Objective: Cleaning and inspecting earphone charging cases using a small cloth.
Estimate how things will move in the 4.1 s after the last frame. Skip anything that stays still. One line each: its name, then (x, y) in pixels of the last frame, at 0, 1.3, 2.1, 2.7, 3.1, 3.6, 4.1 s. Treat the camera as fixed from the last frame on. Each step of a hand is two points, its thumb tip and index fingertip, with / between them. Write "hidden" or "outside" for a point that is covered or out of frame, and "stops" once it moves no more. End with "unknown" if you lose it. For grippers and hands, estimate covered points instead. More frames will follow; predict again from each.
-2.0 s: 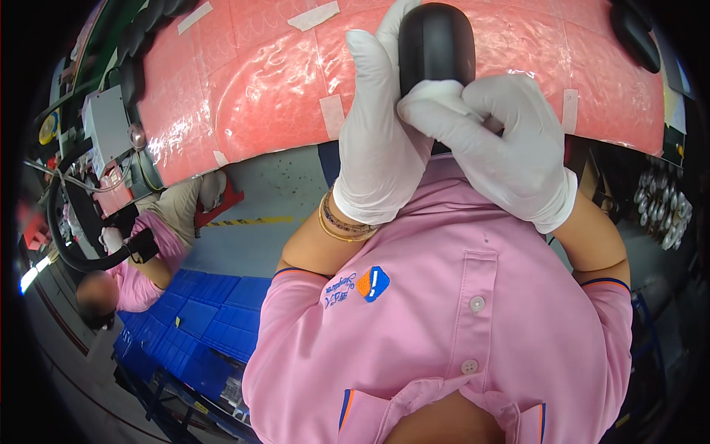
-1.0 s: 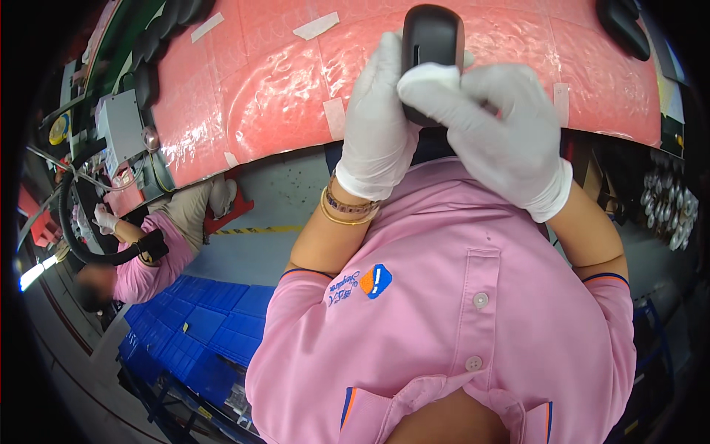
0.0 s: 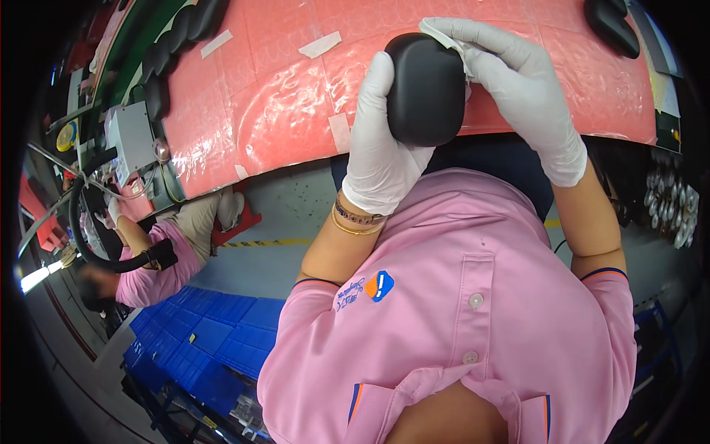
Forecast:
black earphone charging case: (425, 90) (408, 77) (501, 86) (607, 63) hidden hidden hidden
black earphone charging case: (608, 6) (608, 6) (608, 6) (608, 6) (608, 6) (608, 6) outside
small white cloth: (449, 44) (453, 112) (514, 32) stops
left hand: (373, 53)/(437, 45) (373, 86)/(400, 35) (485, 112)/(507, 48) (578, 26)/(571, 4) (437, 18)/outside (380, 69)/(369, 40) (392, 64)/(388, 36)
right hand: (464, 59)/(430, 33) (453, 131)/(446, 78) (532, 116)/(536, 36) (616, 84)/(603, 51) unknown

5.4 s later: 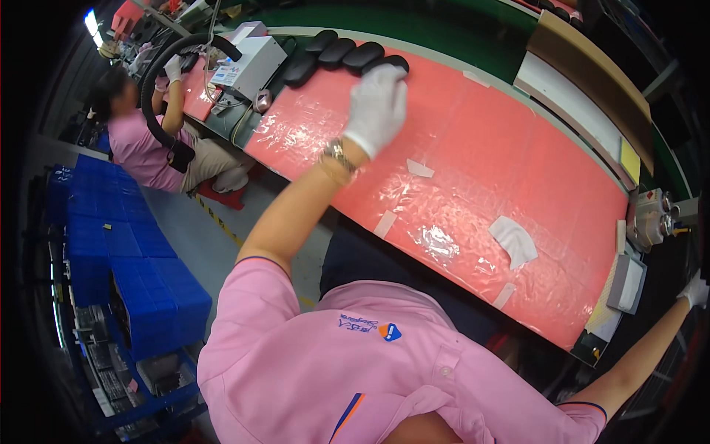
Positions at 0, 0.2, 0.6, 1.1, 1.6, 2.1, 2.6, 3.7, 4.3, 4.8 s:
black earphone charging case: (388, 65) (391, 71) (442, 168) (440, 232) (441, 240) (442, 247) (452, 259) (395, 276) (210, 171) (225, 166)
left hand: (402, 87)/(401, 74) (396, 82)/(373, 55) (440, 196)/(428, 137) (433, 255)/(432, 198) (431, 266)/(432, 198) (429, 234)/(458, 228) (436, 280)/(454, 228) (377, 229)/(428, 257) (222, 172)/(198, 168) (210, 158)/(228, 158)

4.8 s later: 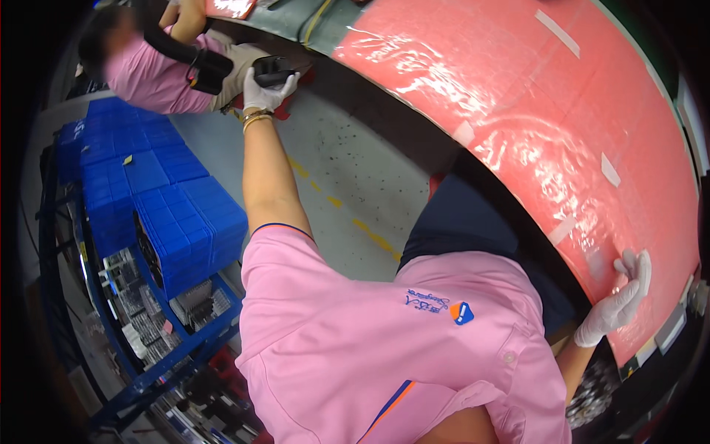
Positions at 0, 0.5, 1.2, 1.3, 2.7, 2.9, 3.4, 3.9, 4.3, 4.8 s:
black earphone charging case: (272, 73) (444, 211) (601, 212) (599, 212) (612, 224) (620, 237) (617, 234) (611, 232) (621, 228) (628, 250)
small white cloth: hidden (645, 265) (641, 290) (640, 288) hidden (640, 262) (634, 269) (627, 269) (630, 280) (649, 295)
left hand: (249, 66)/(276, 63) (384, 162)/(473, 190) (599, 145)/(625, 198) (604, 152)/(620, 193) (617, 174)/(618, 189) (628, 206)/(627, 214) (629, 198)/(626, 203) (615, 194)/(616, 191) (613, 203)/(620, 207) (641, 217)/(641, 214)
right hand: (637, 285)/(645, 255) (644, 271)/(652, 262) (651, 280)/(654, 271) (642, 283)/(651, 272) (689, 288)/(697, 270) (617, 269)/(624, 251) (612, 274)/(625, 253) (609, 272)/(619, 252) (590, 283)/(618, 264) (626, 288)/(642, 273)

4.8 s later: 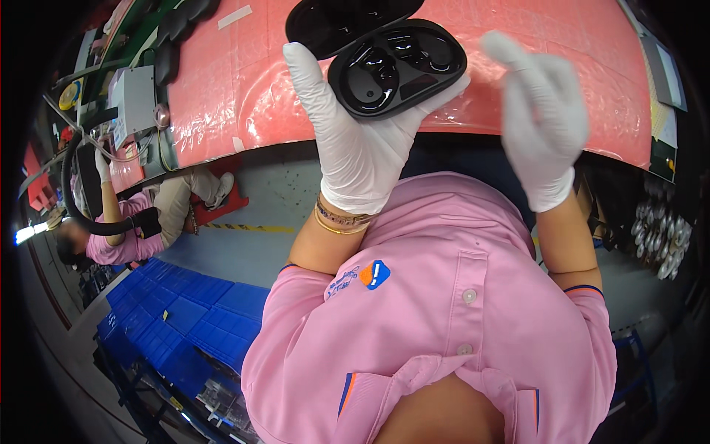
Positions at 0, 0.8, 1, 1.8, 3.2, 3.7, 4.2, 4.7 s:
black earphone charging case: (392, 58) (378, 59) (380, 58) (414, 80) (408, 59) (413, 61) (418, 69) (419, 73)
small white cloth: (498, 47) (469, 66) (400, 101) (447, 71) (406, 100) (432, 36) (419, 18) (440, 25)
left hand: (279, 54)/(385, 16) (274, 58)/(368, 17) (271, 63)/(365, 19) (338, 52)/(431, 53) (364, 37)/(421, 32) (368, 38)/(409, 28) (380, 41)/(408, 23) (387, 37)/(434, 37)
right hand: (508, 80)/(482, 44) (484, 93)/(455, 56) (434, 123)/(389, 95) (487, 90)/(442, 63) (432, 117)/(395, 88) (454, 84)/(416, 50) (448, 54)/(410, 25) (458, 41)/(426, 17)

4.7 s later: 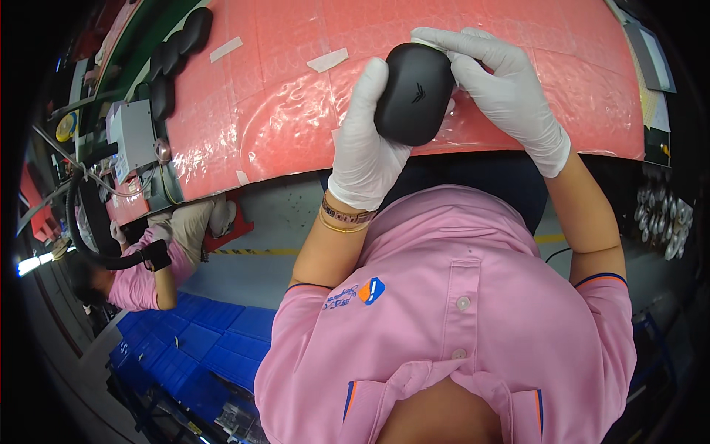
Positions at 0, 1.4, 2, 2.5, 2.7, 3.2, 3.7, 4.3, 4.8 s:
black earphone charging case: (414, 94) (397, 89) (392, 92) (402, 73) (404, 69) outside outside stops
small white cloth: (430, 43) (407, 113) (443, 87) (431, 123) (439, 112) (506, 48) stops
left hand: (380, 63)/(426, 57) (351, 64)/(426, 59) (351, 66)/(416, 52) (409, 102)/(359, 31) (428, 99)/(361, 30) outside outside unknown
right hand: (450, 60)/(417, 37) (426, 140)/(388, 115) (467, 133)/(425, 98) (431, 126)/(431, 65) (442, 116)/(432, 49) (592, 80)/(597, 52) (587, 100)/(592, 72) (578, 96)/(588, 70) (578, 89)/(592, 62)

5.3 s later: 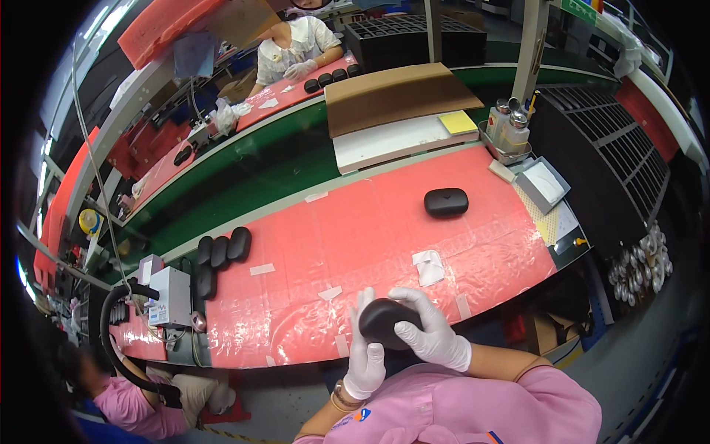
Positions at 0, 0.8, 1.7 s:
left hand: (388, 346)/(367, 301) (401, 343)/(383, 302) (347, 301)/(411, 296)
right hand: (389, 335)/(386, 297) (405, 338)/(400, 289) (411, 300)/(414, 279)

